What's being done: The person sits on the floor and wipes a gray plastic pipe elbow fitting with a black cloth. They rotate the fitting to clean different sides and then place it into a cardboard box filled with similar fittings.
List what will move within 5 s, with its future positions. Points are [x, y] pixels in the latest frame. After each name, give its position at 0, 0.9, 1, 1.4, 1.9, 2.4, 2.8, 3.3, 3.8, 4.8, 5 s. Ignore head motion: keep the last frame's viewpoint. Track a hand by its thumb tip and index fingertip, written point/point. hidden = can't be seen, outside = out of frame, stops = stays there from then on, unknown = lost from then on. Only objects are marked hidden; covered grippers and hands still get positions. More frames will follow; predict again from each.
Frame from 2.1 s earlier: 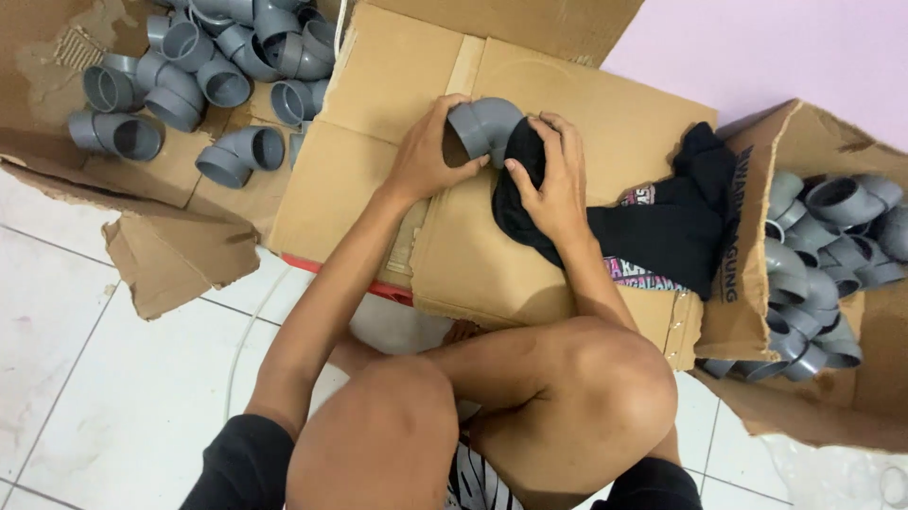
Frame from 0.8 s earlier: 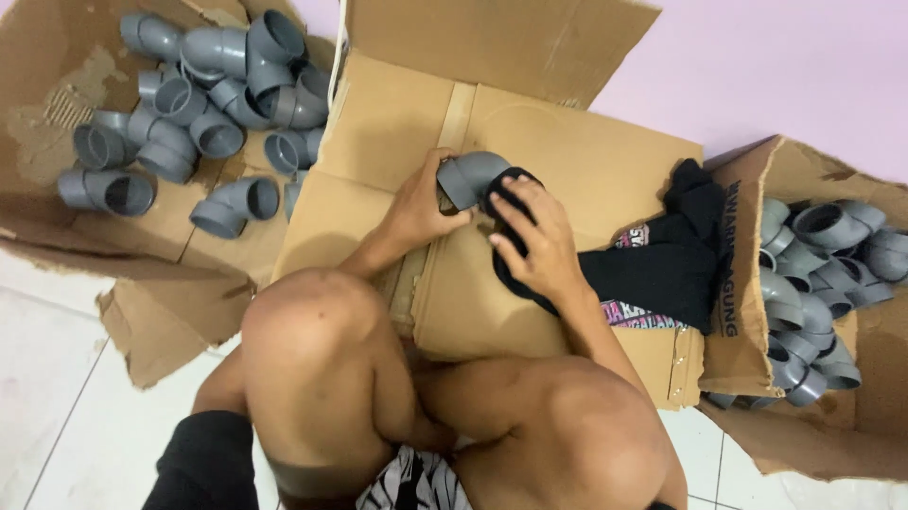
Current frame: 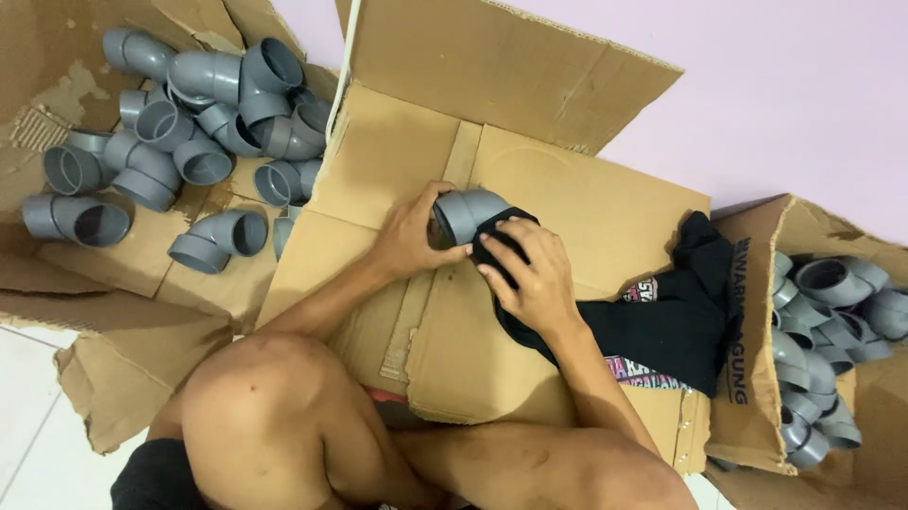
gray plastic pipe elbow: [468, 215] [467, 223] [467, 223] [468, 225] [472, 227] [470, 223] [474, 227] [471, 221] [478, 231] [488, 220] [479, 226]
left hand: [470, 249]/[456, 189] [470, 255]/[454, 193] [472, 258]/[455, 196] [475, 267]/[456, 199] [475, 263]/[455, 196] [470, 258]/[456, 194] [475, 268]/[462, 198] [473, 257]/[459, 190] [477, 264]/[475, 195] [481, 270]/[481, 201] [479, 275]/[481, 210]
right hand: [482, 262]/[483, 234] [496, 261]/[496, 236] [484, 268]/[486, 246] [487, 259]/[497, 246] [512, 248]/[516, 234] [484, 273]/[487, 249] [483, 267]/[487, 253] [495, 260]/[487, 244] [511, 256]/[509, 211] [456, 297]/[453, 253] [459, 292]/[465, 239]

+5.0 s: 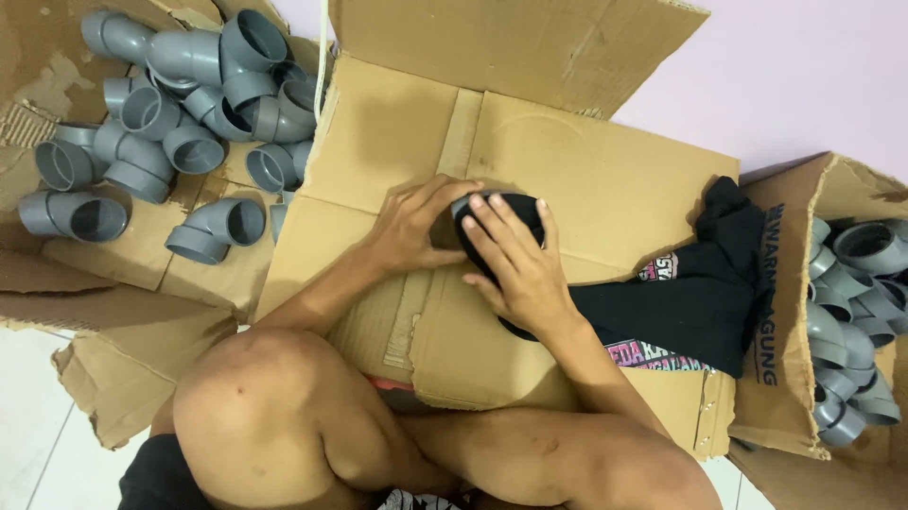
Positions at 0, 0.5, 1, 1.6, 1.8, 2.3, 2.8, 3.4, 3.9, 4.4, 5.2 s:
gray plastic pipe elbow: [480, 205] [480, 193] [464, 202] [467, 206] [467, 204] [463, 203] [458, 194] [460, 192] [466, 203] [474, 217] [474, 215]
left hand: [481, 258]/[481, 188] [477, 238]/[465, 170] [476, 236]/[445, 177] [474, 238]/[446, 179] [476, 240]/[448, 179] [476, 232]/[445, 172] [470, 212]/[430, 174] [469, 215]/[431, 173] [469, 231]/[457, 172] [477, 249]/[475, 180] [484, 257]/[481, 189]
right hand: [459, 277]/[463, 220] [460, 272]/[462, 218] [491, 252]/[487, 213] [503, 242]/[507, 215] [490, 247]/[493, 220] [499, 244]/[501, 213] [487, 247]/[484, 218] [475, 256]/[477, 227] [492, 243]/[494, 201] [495, 255]/[497, 201] [466, 273]/[465, 221]

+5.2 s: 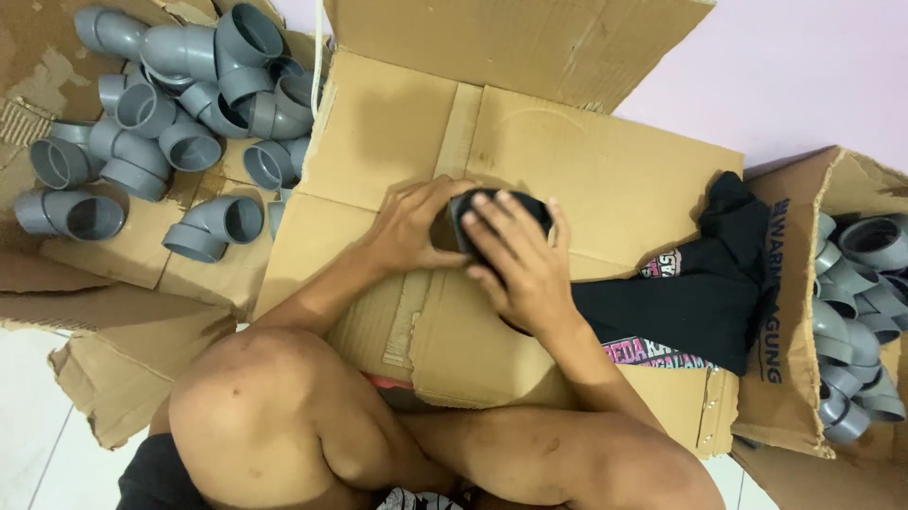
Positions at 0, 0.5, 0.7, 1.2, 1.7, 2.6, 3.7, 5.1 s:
gray plastic pipe elbow: [474, 213] [469, 201] [464, 201] [465, 199] [465, 196] [461, 194] [462, 199] [470, 213]
left hand: [483, 255]/[481, 186] [474, 236]/[452, 172] [473, 239]/[449, 175] [475, 226]/[446, 170] [472, 214]/[439, 170] [472, 215]/[439, 170] [473, 229]/[441, 166] [478, 251]/[475, 174]
right hand: [465, 271]/[465, 218] [495, 245]/[494, 217] [475, 255]/[483, 226] [487, 259]/[488, 223] [507, 235]/[505, 213] [461, 261]/[469, 230] [495, 239]/[498, 218] [473, 270]/[479, 209]

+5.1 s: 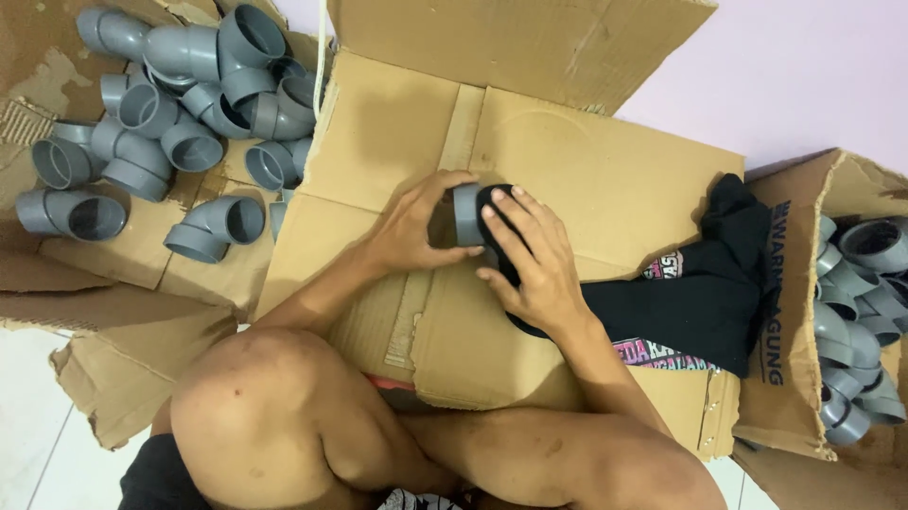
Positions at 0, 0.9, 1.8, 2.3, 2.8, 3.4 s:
gray plastic pipe elbow: [472, 214] [482, 218] [471, 189] stops
left hand: [480, 252]/[477, 175] [485, 256]/[483, 193] [476, 225]/[438, 163] stops
right hand: [475, 271]/[482, 210] [458, 273]/[453, 237] [481, 250]/[484, 215] [503, 228]/[510, 203] [475, 253]/[477, 228] [486, 246]/[492, 216]

